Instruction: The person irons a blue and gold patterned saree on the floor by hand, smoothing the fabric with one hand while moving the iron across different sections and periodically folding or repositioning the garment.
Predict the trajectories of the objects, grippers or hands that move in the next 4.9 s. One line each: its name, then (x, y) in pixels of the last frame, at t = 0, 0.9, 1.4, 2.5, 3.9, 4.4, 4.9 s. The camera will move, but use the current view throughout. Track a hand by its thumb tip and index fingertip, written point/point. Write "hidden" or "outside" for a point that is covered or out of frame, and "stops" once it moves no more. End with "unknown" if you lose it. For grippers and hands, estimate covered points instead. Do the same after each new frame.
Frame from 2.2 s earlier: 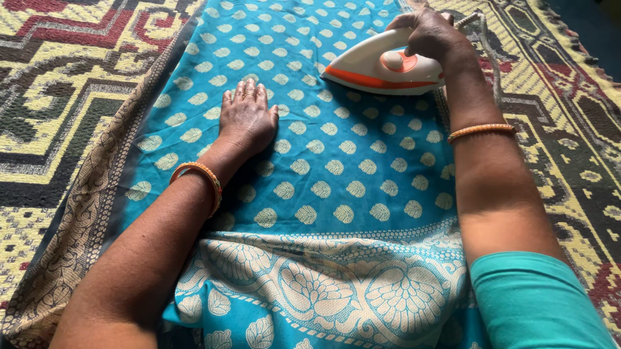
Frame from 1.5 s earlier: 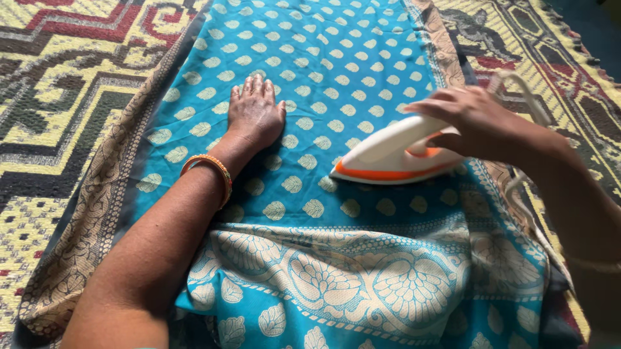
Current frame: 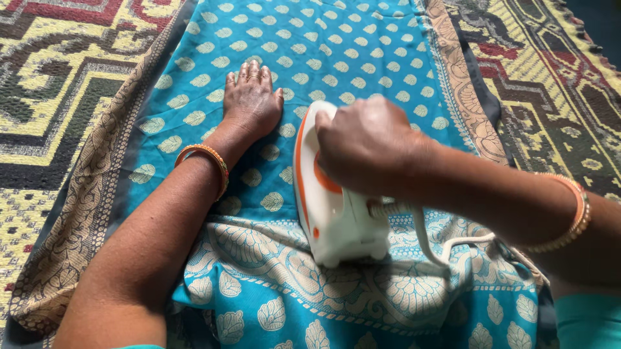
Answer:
white and orange electric iron: (338, 194) (338, 155) (332, 84) (327, 44) (334, 123) (345, 37) (413, 35)
right hand: (333, 147)/(342, 129) (329, 118)/(331, 94) (337, 84)/(337, 26) (322, 32)/(329, 3) (332, 103)/(343, 79) (365, 18)/(363, 1) (443, 20)/(444, 13)

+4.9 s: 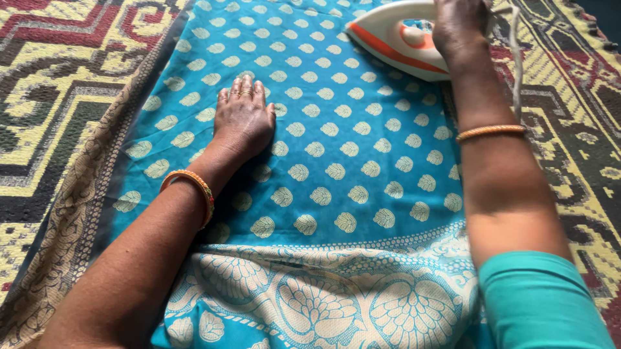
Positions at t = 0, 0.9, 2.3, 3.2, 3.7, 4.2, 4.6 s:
white and orange electric iron: (412, 41) (373, 100) (385, 69) (388, 32) (363, 26) (379, 26) (391, 27)
right hand: (444, 24)/(445, 16) (413, 60)/(397, 57) (386, 78)/(400, 25) (380, 31)/outside (352, 18)/outside unknown

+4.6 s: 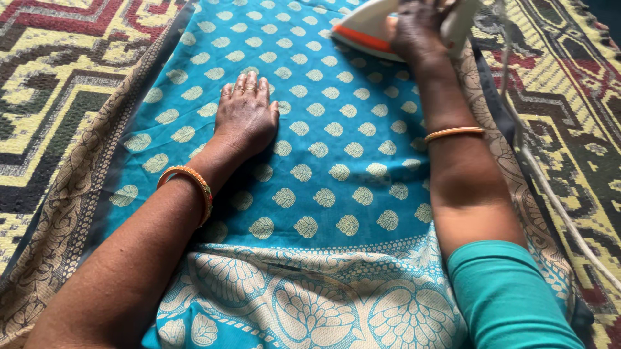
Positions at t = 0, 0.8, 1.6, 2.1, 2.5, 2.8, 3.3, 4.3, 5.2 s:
white and orange electric iron: (400, 29) (430, 28) (431, 39) (432, 47) (439, 98) (453, 193) (424, 137) (409, 35) (355, 56)
right hand: (395, 22)/outside (418, 19)/outside unknown

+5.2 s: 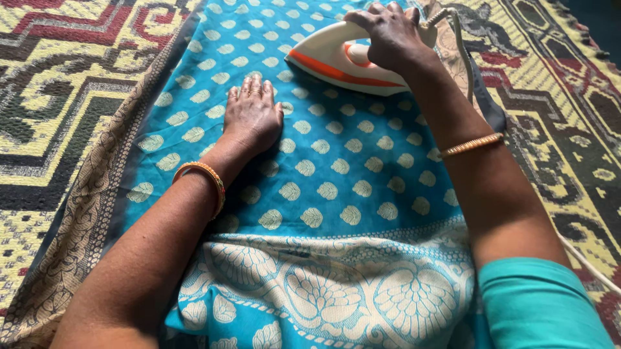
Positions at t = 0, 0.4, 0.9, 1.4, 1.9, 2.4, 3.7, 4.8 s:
white and orange electric iron: (354, 58) (365, 110) (390, 177) (442, 204) (551, 141) (596, 131) stops
blue and gold patterned saree: (303, 178) (303, 178) (303, 178) (303, 178) (303, 178) (304, 169) (367, 168) (387, 193)
left hand: (280, 103)/(265, 79) (279, 104)/(265, 80) (280, 103)/(266, 80) (279, 104)/(265, 80) (278, 107)/(264, 83) (289, 226)/(290, 217) (310, 39)/(311, 36) (222, 166)/(241, 162)
right hand: (373, 42)/(348, 18) (382, 87)/(356, 71) (404, 149)/(375, 137) (450, 201)/(437, 170) (555, 129)/(558, 109) (399, 15)/(402, 24) (453, 57)/(460, 49) (444, 151)/(434, 153)

